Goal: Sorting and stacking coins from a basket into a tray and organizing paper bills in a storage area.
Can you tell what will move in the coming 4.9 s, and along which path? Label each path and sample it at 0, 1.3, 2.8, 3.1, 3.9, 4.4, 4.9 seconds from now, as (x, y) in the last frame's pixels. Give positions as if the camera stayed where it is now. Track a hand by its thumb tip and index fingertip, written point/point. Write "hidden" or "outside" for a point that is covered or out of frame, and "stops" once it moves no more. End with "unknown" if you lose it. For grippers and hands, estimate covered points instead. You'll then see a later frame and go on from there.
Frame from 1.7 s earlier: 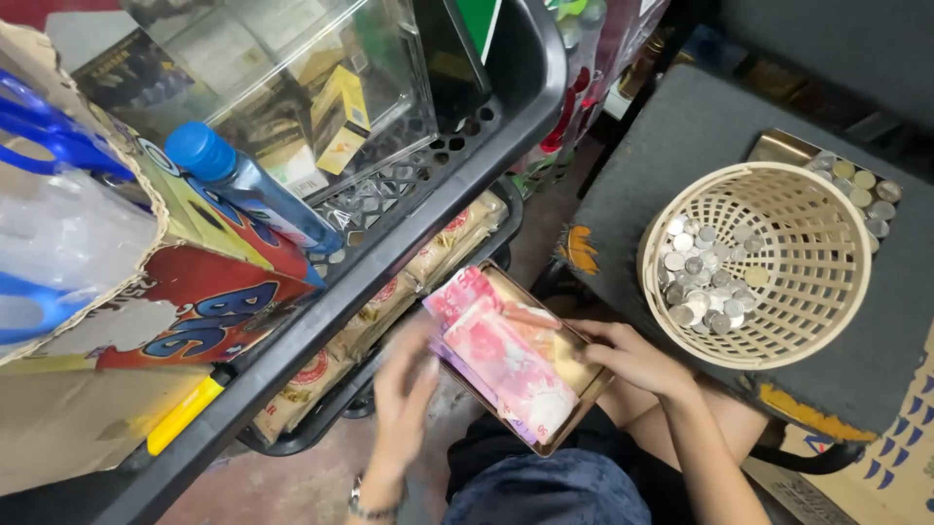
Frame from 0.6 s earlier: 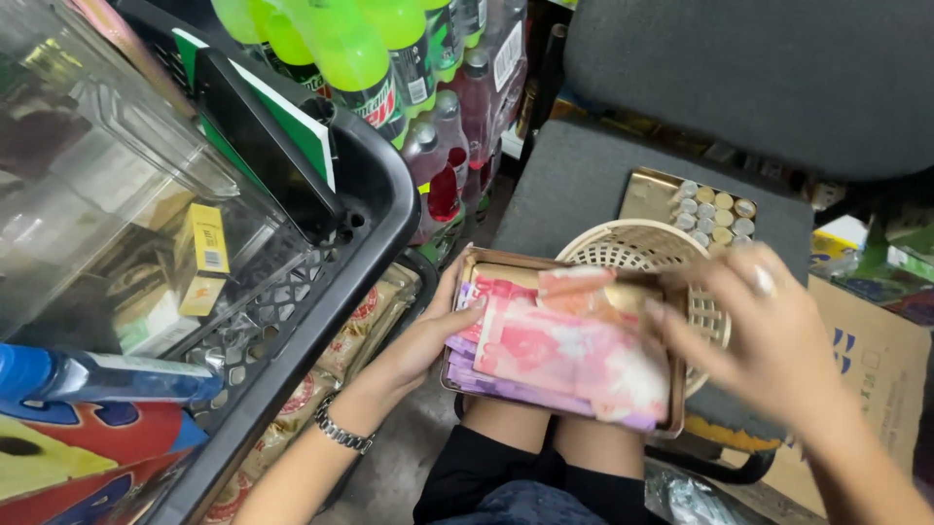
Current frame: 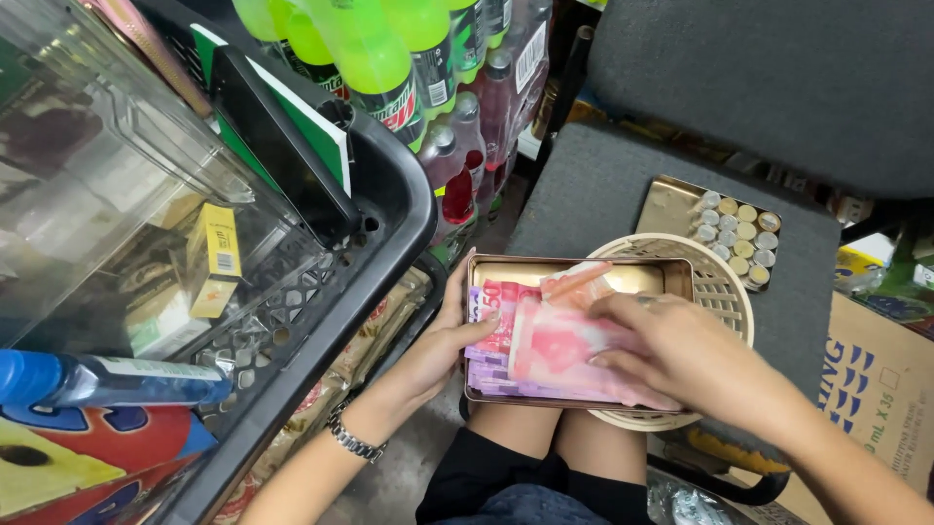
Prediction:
rectangular metal tin: (579, 332) (578, 346) (557, 310) (533, 328) (512, 348) (468, 379) (372, 346)
stack of pink and purple banknotes: (562, 347) (566, 348) (531, 349) (512, 371) (523, 373) (470, 409) (373, 334)
orange twenty-peso banknote: (575, 283) (560, 282) (525, 319) (498, 362) (475, 388) (451, 417) (369, 340)
left hand: (499, 318)/(472, 248) (496, 332)/(476, 252) (469, 300)/(444, 242) (441, 315)/(435, 270) (421, 354)/(398, 301) (387, 388)/(376, 343) (291, 404)/(293, 389)
right hand: (597, 363)/(594, 317) (564, 272)/(589, 269) (528, 333)/(526, 266) (502, 380)/(482, 324) (433, 403)/(441, 359) (491, 412)/(475, 351) (397, 352)/(399, 320)

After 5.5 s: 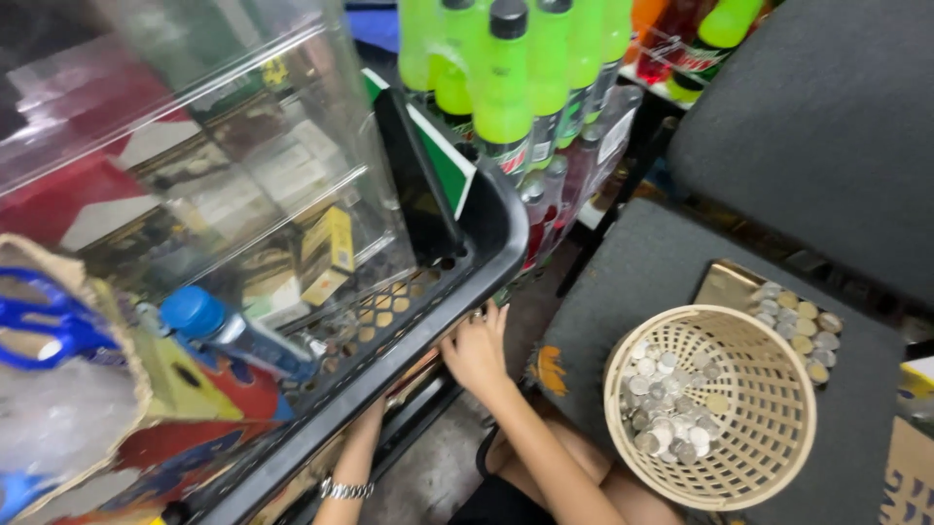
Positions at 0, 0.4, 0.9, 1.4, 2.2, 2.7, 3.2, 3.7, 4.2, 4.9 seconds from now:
rectangular metal tin: (416, 373) (439, 342) (439, 342) (439, 342) (439, 342) (439, 342) (439, 342) (439, 342) hidden hidden
stack of pink and purple banknotes: (413, 367) (434, 335) (434, 335) (434, 335) (434, 335) (434, 335) (434, 335) (434, 335) hidden hidden
gold coin: (718, 404) (718, 404) (718, 404) hidden hidden (751, 425) (807, 410) (855, 397) (896, 386) (889, 376)
right hand: (444, 336)/(457, 316) (694, 420)/(625, 368) (789, 406)/(792, 419) (744, 417)/(723, 391) (706, 404)/(708, 409) (821, 388)/(727, 357) (836, 395)/(742, 343) (929, 382)/(921, 366) (918, 387)/(913, 387) (912, 379)/(905, 377)

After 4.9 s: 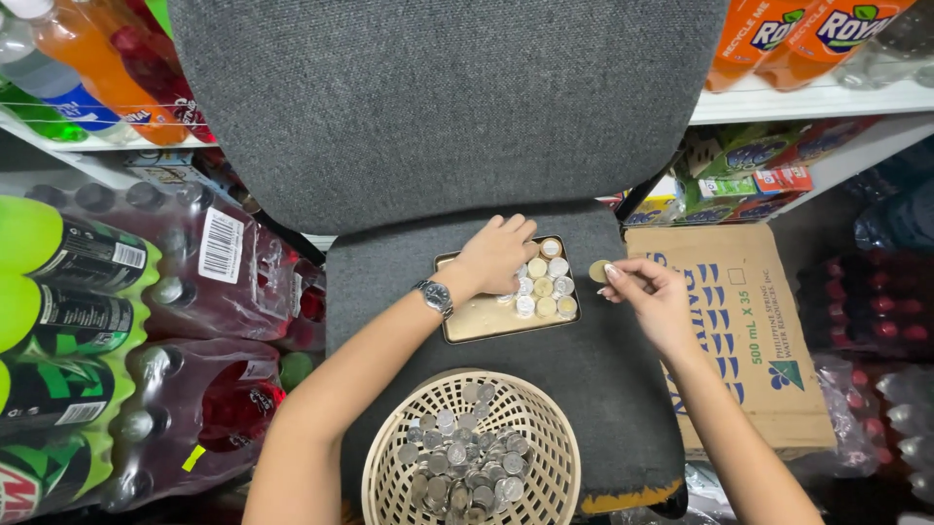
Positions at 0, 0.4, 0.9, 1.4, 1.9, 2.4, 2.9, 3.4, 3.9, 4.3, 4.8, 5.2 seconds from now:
gold coin: (600, 271) (609, 276) (605, 276) (611, 278) (602, 276) (580, 275) (583, 277) (585, 276) (562, 252) hidden hidden hidden
left hand: (514, 281)/(528, 255) (518, 287)/(527, 255) (507, 272)/(517, 258) (505, 274)/(512, 259) (493, 273)/(489, 253) (453, 299)/(447, 284) (449, 298)/(449, 286) (454, 310)/(460, 283) (453, 307)/(462, 290) (457, 308)/(467, 286) (456, 284)/(460, 260) (454, 284)/(458, 259)
right hand: (610, 272)/(608, 268) (620, 276)/(616, 274) (616, 276)/(613, 273) (622, 278)/(617, 275) (614, 276)/(610, 274) (592, 274)/(589, 270) (595, 274)/(592, 272) (596, 276)/(592, 273) (557, 239)/(551, 239) (508, 268)/(518, 259) (517, 269)/(527, 260) (517, 266)/(530, 257)

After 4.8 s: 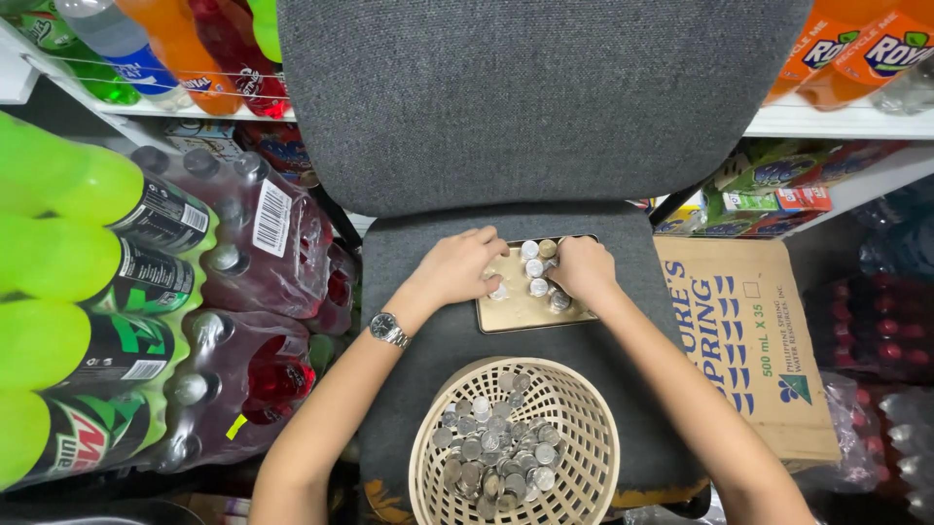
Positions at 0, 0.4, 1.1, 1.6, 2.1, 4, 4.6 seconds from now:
silver coin with gold rim: hidden hidden hidden hidden hidden (574, 226) (554, 216)
left hand: (497, 282)/(501, 258) (494, 282)/(499, 257) (494, 280)/(498, 260) (493, 279)/(496, 261) (517, 285)/(517, 270) (579, 245)/(573, 245) (566, 230)/(557, 240)
right hand: (551, 271)/(561, 264) (551, 269)/(564, 261) (557, 266)/(568, 258) (550, 272)/(567, 258) (555, 268)/(562, 263) (633, 440)/(647, 392) unknown

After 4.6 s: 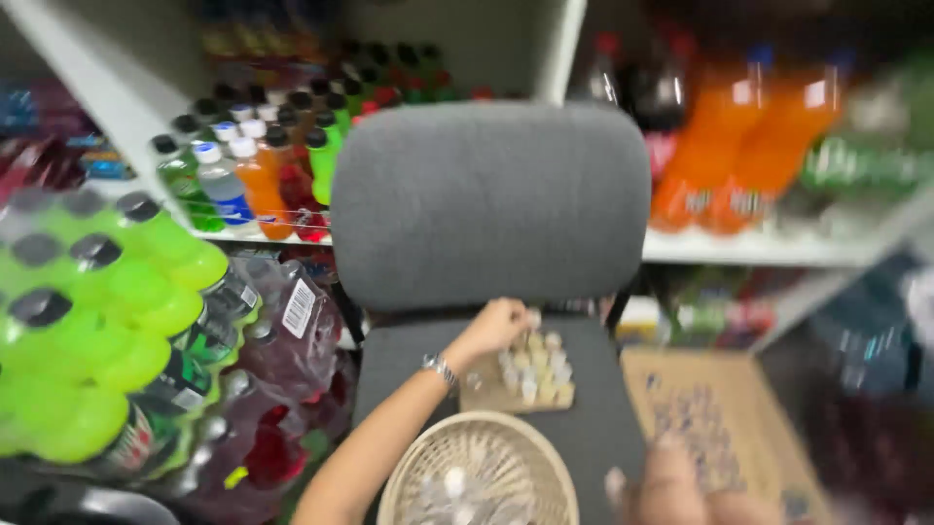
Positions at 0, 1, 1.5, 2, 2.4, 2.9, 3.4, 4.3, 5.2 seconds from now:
silver coin with gold rim: (531, 318) (517, 320) (520, 341) (512, 340) (519, 330) hidden hidden hidden hidden
silver coin: (473, 382) (473, 382) (473, 382) (473, 382) (473, 382) (473, 382) (491, 381) hidden (497, 332)
left hand: (534, 322)/(529, 332) (512, 317)/(515, 319) (516, 336)/(517, 342) (508, 334)/(508, 344) (511, 322)/(511, 330) (496, 383)/(493, 364) (491, 392)/(492, 369) (484, 384)/(487, 366) (502, 344)/(497, 326)

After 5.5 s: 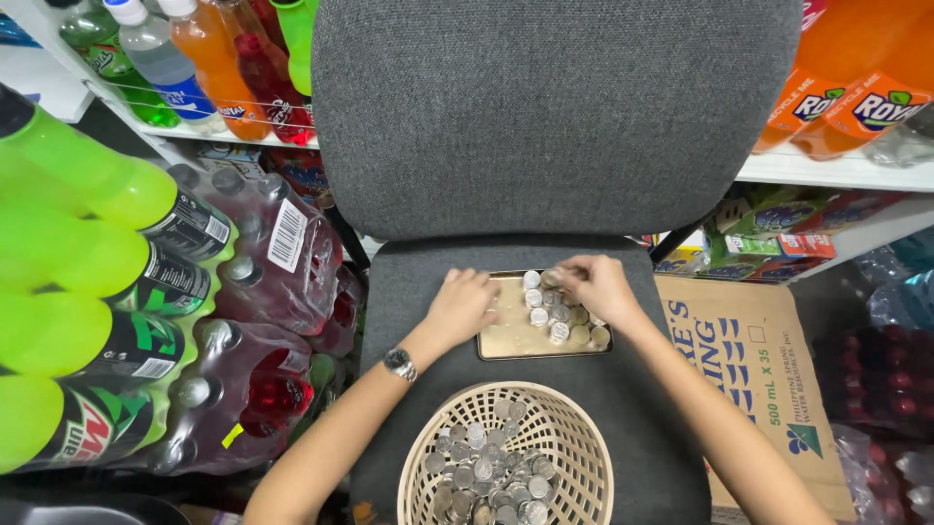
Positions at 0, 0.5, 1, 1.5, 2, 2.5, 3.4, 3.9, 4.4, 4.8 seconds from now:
silver coin: (492, 317) (493, 319) (518, 296) (546, 269) hidden hidden hidden hidden hidden hidden
shiny silver coin: hidden hidden hidden hidden (496, 276) (485, 278) (475, 282) (478, 279) (515, 274) (577, 315)
left hand: (500, 318)/(498, 293) (491, 324)/(491, 300) (499, 319)/(498, 311) (540, 284)/(536, 266) (494, 270)/(498, 259) (482, 271)/(487, 261) (472, 276)/(476, 265) (475, 274)/(480, 263) (511, 267)/(519, 243) (570, 296)/(581, 267)
right hand: (552, 277)/(552, 270) (556, 296)/(554, 289) (560, 288)/(561, 284) (548, 267)/(547, 261) (559, 291)/(557, 282) (559, 299)/(567, 289) (556, 303)/(567, 288) (553, 305)/(570, 291) (577, 225)/(556, 227) (624, 261)/(561, 253)

